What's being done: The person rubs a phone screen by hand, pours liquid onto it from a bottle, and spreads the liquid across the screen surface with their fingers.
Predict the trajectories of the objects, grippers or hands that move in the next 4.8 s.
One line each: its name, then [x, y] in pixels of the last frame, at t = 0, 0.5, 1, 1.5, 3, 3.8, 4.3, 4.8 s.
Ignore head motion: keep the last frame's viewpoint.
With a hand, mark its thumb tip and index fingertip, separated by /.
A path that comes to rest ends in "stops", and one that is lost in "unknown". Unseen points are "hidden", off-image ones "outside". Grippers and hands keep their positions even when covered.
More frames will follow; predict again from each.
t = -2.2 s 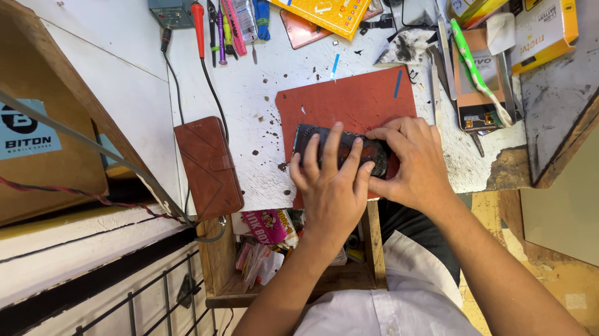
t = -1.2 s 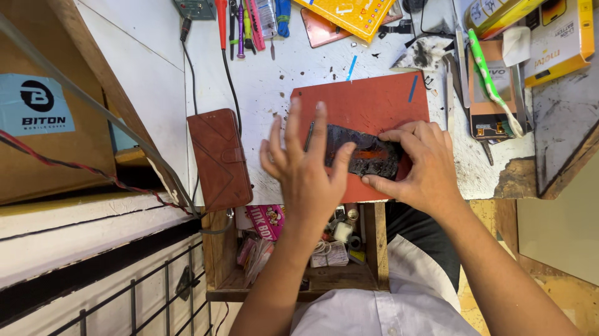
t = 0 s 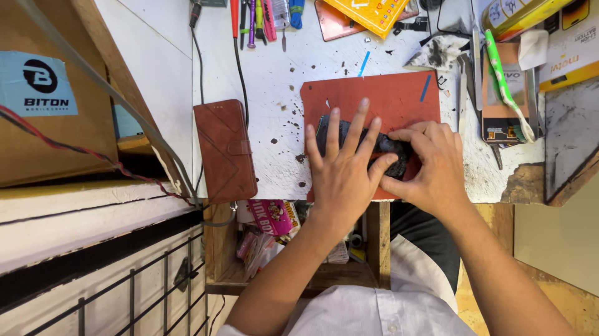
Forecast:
black phone screen panel: [363, 147] [361, 151] [366, 150] [365, 153] [376, 173] [365, 167] stops
left hand: [394, 157]/[378, 120] [361, 162]/[341, 121] [377, 143]/[378, 127] [313, 123]/[318, 113] [284, 158]/[281, 129] [383, 183]/[363, 163] [384, 180]/[363, 157] [392, 183]/[366, 150]
right hand: [382, 175]/[393, 138] [373, 184]/[393, 140] [374, 182]/[394, 138] [371, 188]/[391, 148] [390, 197]/[407, 162] [381, 192]/[402, 143] [378, 198]/[386, 147] [385, 200]/[386, 152]

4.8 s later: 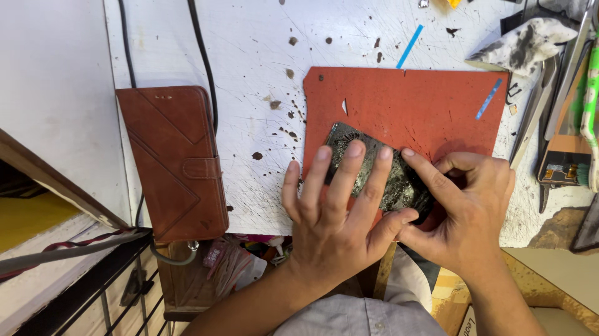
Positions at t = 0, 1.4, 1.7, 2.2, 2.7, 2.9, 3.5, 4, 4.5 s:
left hand: [417, 215]/[386, 156] [424, 217]/[399, 152] [421, 213]/[385, 156] [415, 205]/[383, 153] [418, 208]/[381, 153] [417, 195]/[387, 140] [419, 202]/[387, 144] [402, 203]/[377, 146] [369, 193]/[330, 142]
right hand: [394, 220]/[412, 158] [391, 214]/[414, 152] [393, 217]/[413, 156] [391, 218]/[412, 155] [392, 216]/[413, 153] [392, 216]/[412, 152] [391, 218]/[410, 153] [392, 215]/[409, 152] [387, 212]/[409, 143]

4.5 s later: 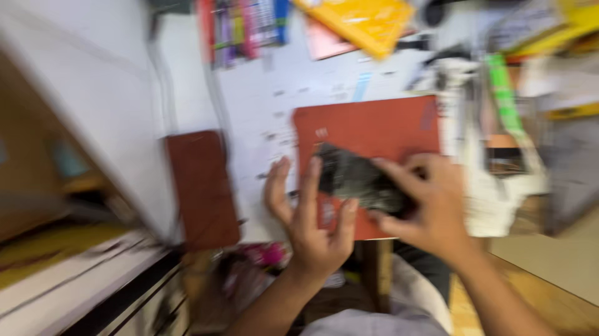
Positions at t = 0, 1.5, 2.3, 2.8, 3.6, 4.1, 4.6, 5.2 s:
left hand: [351, 201]/[315, 164] [279, 170]/[255, 142] [382, 201]/[356, 156] [375, 204]/[340, 153] [297, 164]/[246, 147] [236, 192]/[172, 173] [171, 200]/[145, 188] [175, 196]/[140, 194]

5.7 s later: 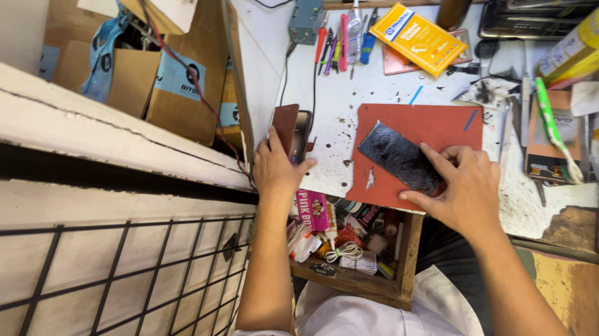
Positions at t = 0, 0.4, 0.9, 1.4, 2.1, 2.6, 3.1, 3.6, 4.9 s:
black phone screen panel: [401, 158] [404, 160] [402, 163] [406, 163] [417, 160] [422, 159] stops
phone in brown leather flip case: [292, 133] [290, 129] [289, 141] [296, 129] [331, 10] outside outside stops
left hand: [315, 161]/[268, 127] [305, 149]/[264, 121] [275, 135]/[253, 122] [312, 153]/[261, 113] [364, 48]/outside [424, 2]/outside outside outside outside
right hand: [402, 197]/[424, 147] [406, 192]/[424, 148] [410, 194]/[423, 151] [405, 199]/[436, 138] [409, 196]/[449, 136] [409, 197]/[452, 137] stops

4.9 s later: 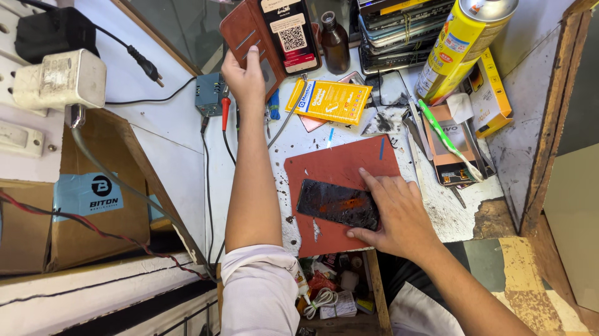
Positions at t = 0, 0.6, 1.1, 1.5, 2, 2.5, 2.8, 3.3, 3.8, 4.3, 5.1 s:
black phone screen panel: [338, 205] [334, 206] [332, 210] [327, 212] [334, 215] [343, 206] [341, 206] [342, 211] [324, 217] [340, 203] [341, 205]
phone in brown leather flip case: [277, 39] hidden hidden hidden [268, 66] stops
brown glass bottle: [335, 45] [335, 45] [335, 45] [335, 45] [335, 45] [345, 45] [351, 46] [335, 51] [397, 176] [403, 186] [393, 184]
left hand: [252, 48]/[251, 41] [320, 190]/[317, 170] [350, 207]/[333, 180] [346, 213]/[326, 187] [319, 192]/[311, 199] [350, 26]/[334, 21] [342, 36]/[330, 34] [341, 40]/[303, 6] [378, 200]/[340, 143] [347, 224]/[318, 175] [332, 212]/[312, 188]
right hand: [349, 236]/[365, 167] [352, 229]/[352, 182] [353, 231]/[348, 187] [353, 233]/[347, 189] [358, 232]/[352, 178] [358, 236]/[360, 175] [356, 238]/[362, 174] [353, 235]/[363, 173] [378, 203]/[386, 162] [397, 199]/[378, 175] [391, 186]/[368, 176]

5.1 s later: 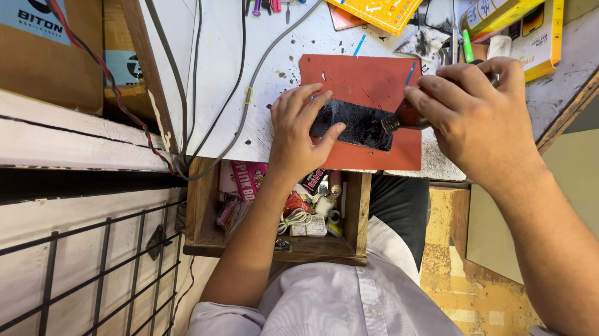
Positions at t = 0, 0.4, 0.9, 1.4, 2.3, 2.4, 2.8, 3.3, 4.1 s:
brown glass bottle: [416, 113] [417, 112] [406, 109] [372, 92] [342, 91] [345, 90] [460, 20] outside outside
left hand: [341, 129]/[329, 95] [337, 124]/[324, 94] [323, 110]/[316, 92] [286, 112]/[285, 78] [276, 115]/[284, 81] [275, 115]/[284, 82] [276, 111]/[285, 79] [275, 114]/[282, 84] [277, 119]/[289, 93]
right hand: [434, 106]/[415, 88] [435, 105]/[416, 88] [426, 98]/[411, 86] [401, 84]/[386, 72] [367, 86]/[351, 69] [367, 87]/[352, 68] [425, 59]/[455, 5] outside [386, 36]/[411, 12]

